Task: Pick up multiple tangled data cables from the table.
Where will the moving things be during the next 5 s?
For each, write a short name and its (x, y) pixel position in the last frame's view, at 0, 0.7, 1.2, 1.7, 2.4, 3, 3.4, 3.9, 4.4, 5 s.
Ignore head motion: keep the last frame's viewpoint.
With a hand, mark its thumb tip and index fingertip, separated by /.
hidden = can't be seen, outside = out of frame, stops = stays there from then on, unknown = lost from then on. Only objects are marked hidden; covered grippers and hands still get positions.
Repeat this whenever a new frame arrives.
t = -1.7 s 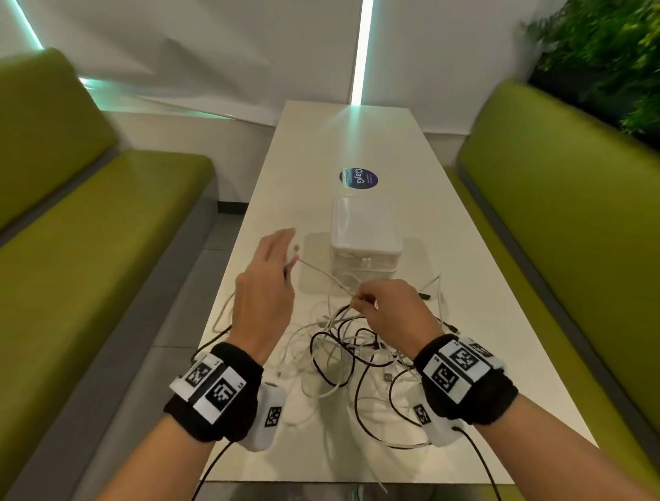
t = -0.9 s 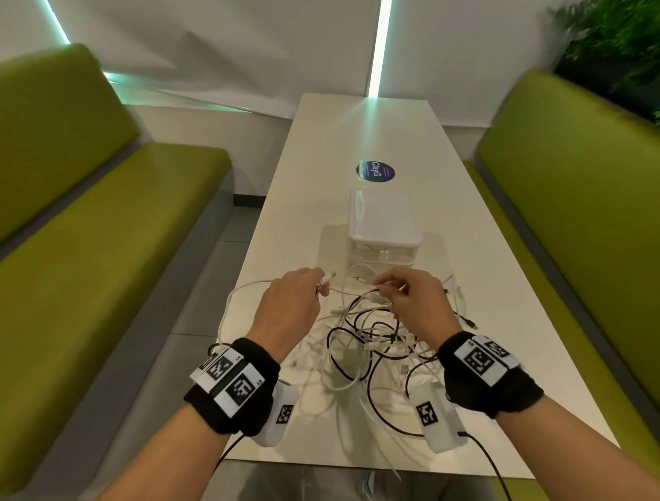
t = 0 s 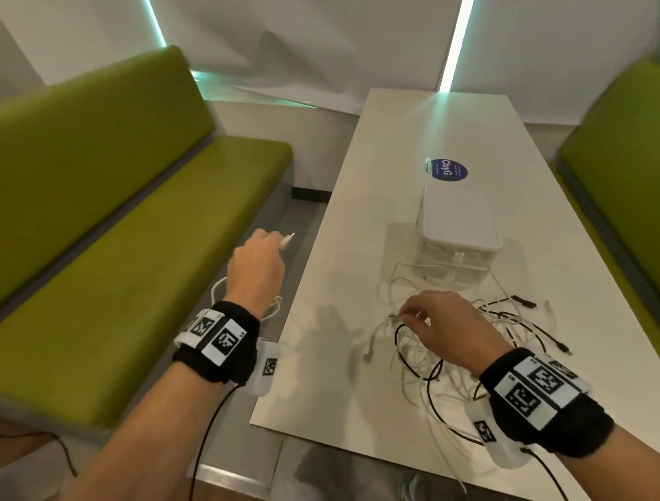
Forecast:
bunch of white and black USB cables: (278, 248) (377, 329) (377, 284) (367, 276) (376, 282) (378, 305) (387, 313) (372, 298) (367, 286) (374, 263)
tangle of black and white cables: (464, 356) (464, 356) (464, 356) (464, 356) (464, 356) (464, 356) (464, 356) (464, 356) (476, 369) (478, 357)
left hand: (274, 244)/(278, 247) (383, 342)/(364, 336) (408, 291)/(400, 300) (385, 258)/(405, 269) (392, 277)/(409, 290) (416, 312)/(415, 284) (426, 312)/(438, 294) (398, 281)/(428, 292) (383, 267)/(405, 298) (380, 252)/(377, 272)
right hand: (403, 313)/(397, 317) (409, 334)/(400, 325) (402, 305)/(391, 302) (386, 299)/(383, 317) (380, 303)/(381, 319) (387, 326)/(393, 337) (386, 334)/(379, 333) (392, 325)/(372, 324) (410, 320)/(435, 332) (456, 248)/(475, 270)

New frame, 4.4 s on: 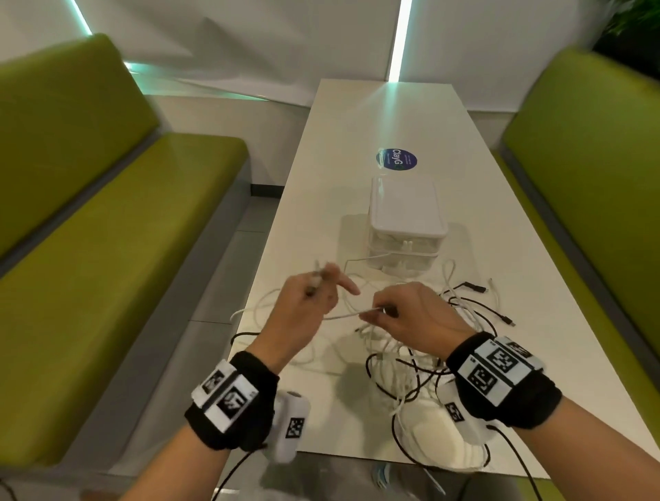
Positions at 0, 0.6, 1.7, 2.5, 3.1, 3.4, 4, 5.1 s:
bunch of white and black USB cables: (315, 283) (318, 259) (350, 266) (360, 278) (313, 253) (347, 275) (344, 273) (325, 260)
left hand: (327, 262)/(352, 292) (324, 247)/(323, 268) (372, 244)/(383, 215) (393, 275)/(395, 265) (335, 238)/(355, 240) (382, 274)/(383, 274) (382, 272)/(369, 281) (367, 253)/(366, 257)
right hand: (360, 313)/(386, 322) (399, 237)/(418, 258) (378, 248)/(376, 268) (385, 271)/(384, 279) (381, 287)/(381, 295) (379, 286)/(379, 289) (382, 288)/(390, 299) (383, 297)/(387, 295)

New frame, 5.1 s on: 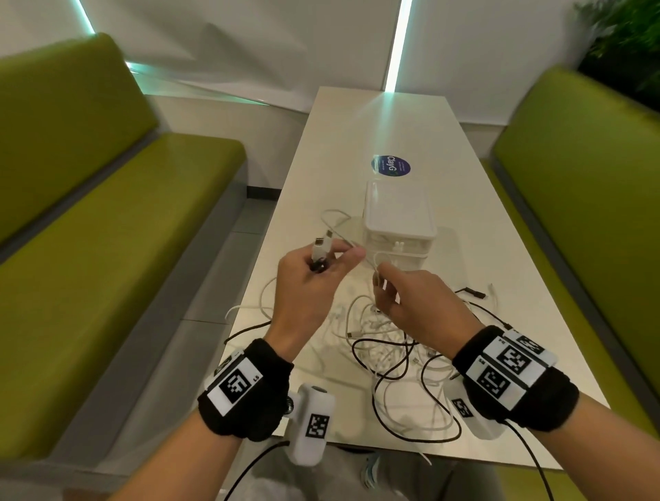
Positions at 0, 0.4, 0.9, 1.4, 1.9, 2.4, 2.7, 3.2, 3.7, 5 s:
bunch of white and black USB cables: (322, 254) (316, 260) (324, 272) (275, 251) (194, 237) (247, 264) (301, 270) (335, 303) (327, 287) (305, 281)
left hand: (360, 248)/(360, 252) (358, 255)/(359, 251) (324, 274)/(332, 268) (277, 252)/(268, 260) (193, 236)/(193, 243) (246, 260)/(252, 277) (316, 254)/(320, 284) (346, 298)/(330, 320) (349, 268)/(364, 301) (324, 258)/(370, 293)
right hand: (374, 291)/(378, 290) (373, 284)/(371, 288) (357, 289)/(353, 289) (341, 297)/(333, 287) (334, 297)/(329, 293) (339, 301)/(334, 296) (360, 285)/(351, 282) (376, 347)/(379, 339) (368, 283)/(376, 302) (330, 307)/(334, 320)

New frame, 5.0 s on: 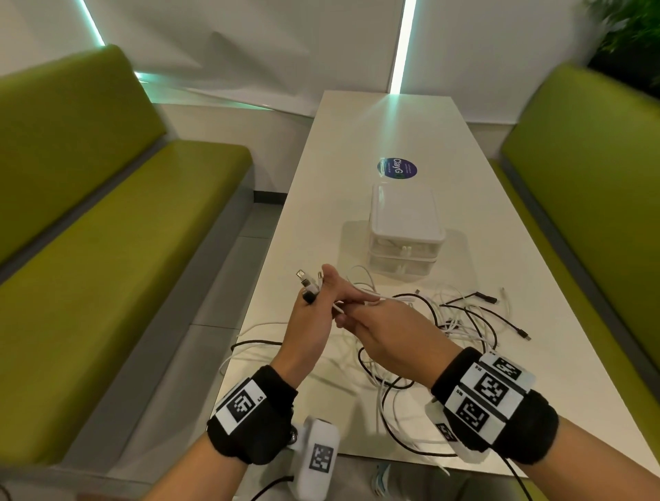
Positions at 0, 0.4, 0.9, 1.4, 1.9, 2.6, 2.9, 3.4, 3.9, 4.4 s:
bunch of white and black USB cables: (310, 289) (306, 295) (325, 291) (262, 269) (344, 297) (278, 275) (328, 291) (291, 250) (344, 279) (337, 275)
tangle of black and white cables: (431, 346) (431, 346) (431, 346) (431, 346) (431, 346) (393, 341) (390, 352) (393, 360) (405, 357) (405, 368)
left hand: (329, 266)/(376, 300) (318, 268)/(372, 303) (362, 282)/(382, 309) (284, 241)/(298, 297) (364, 282)/(342, 331) (285, 243)/(301, 243) (355, 277)/(354, 297) (318, 233)/(329, 243) (371, 271)/(361, 295) (362, 265)/(361, 291)
right hand: (335, 315)/(341, 328) (332, 329)/(336, 338) (321, 337)/(322, 331) (354, 321)/(379, 339) (361, 312)/(376, 329) (374, 250)/(374, 279) (362, 269)/(363, 292) (372, 293)/(374, 309) (367, 289)/(372, 307) (362, 302)/(369, 315)

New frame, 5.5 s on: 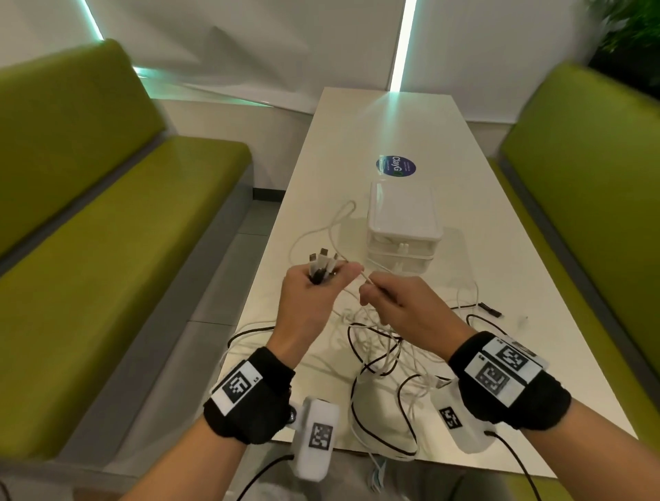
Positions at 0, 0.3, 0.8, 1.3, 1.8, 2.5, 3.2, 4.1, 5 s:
bunch of white and black USB cables: (322, 268) (286, 247) (301, 254) (254, 264) (208, 255) (207, 267) (320, 294) (337, 308) (340, 311)
left hand: (360, 261)/(353, 275) (319, 230)/(331, 238) (337, 243)/(339, 250) (277, 249)/(287, 251) (232, 241)/(235, 234) (213, 258)/(217, 280) (337, 281)/(341, 303) (351, 315)/(337, 316) (332, 316)/(325, 321)
right hand: (363, 285)/(367, 306) (370, 287)/(372, 308) (369, 288)/(374, 310) (368, 289)/(364, 293) (347, 299)/(340, 298) (338, 296)/(328, 297) (355, 323)/(361, 323) (350, 304)/(345, 303) (331, 324)/(337, 312)

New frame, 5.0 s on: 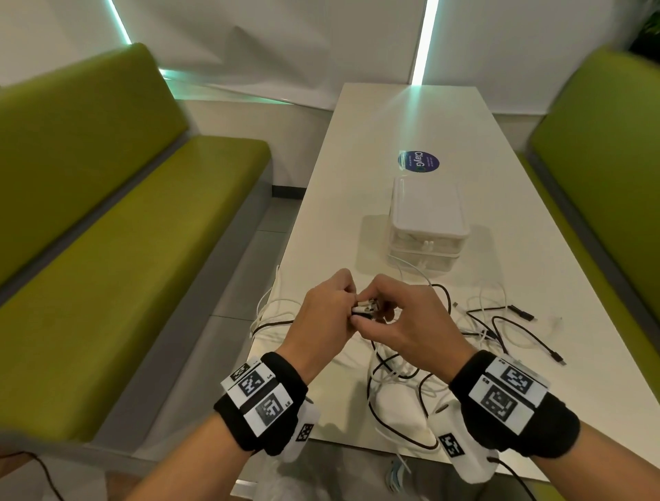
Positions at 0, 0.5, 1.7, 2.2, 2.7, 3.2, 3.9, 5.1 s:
bunch of white and black USB cables: (364, 309) (363, 304) (340, 281) (324, 280) (325, 293) (349, 287) (351, 296) (358, 293)
tangle of black and white cables: (410, 367) (410, 367) (414, 362) (419, 324) (398, 328) (394, 334) (394, 332) (405, 336)
left hand: (355, 314)/(349, 319) (349, 314)/(359, 317) (347, 276)/(336, 304) (322, 277)/(335, 288) (331, 283)/(345, 283) (364, 279)/(368, 308) (367, 295)/(374, 307) (386, 286)/(394, 301)
right hand: (355, 322)/(361, 310) (353, 322)/(353, 294) (363, 300)/(381, 307) (425, 213)/(412, 218) (389, 283)/(381, 285) (380, 305)/(378, 297) (393, 303)/(398, 273) (409, 276)/(404, 270)

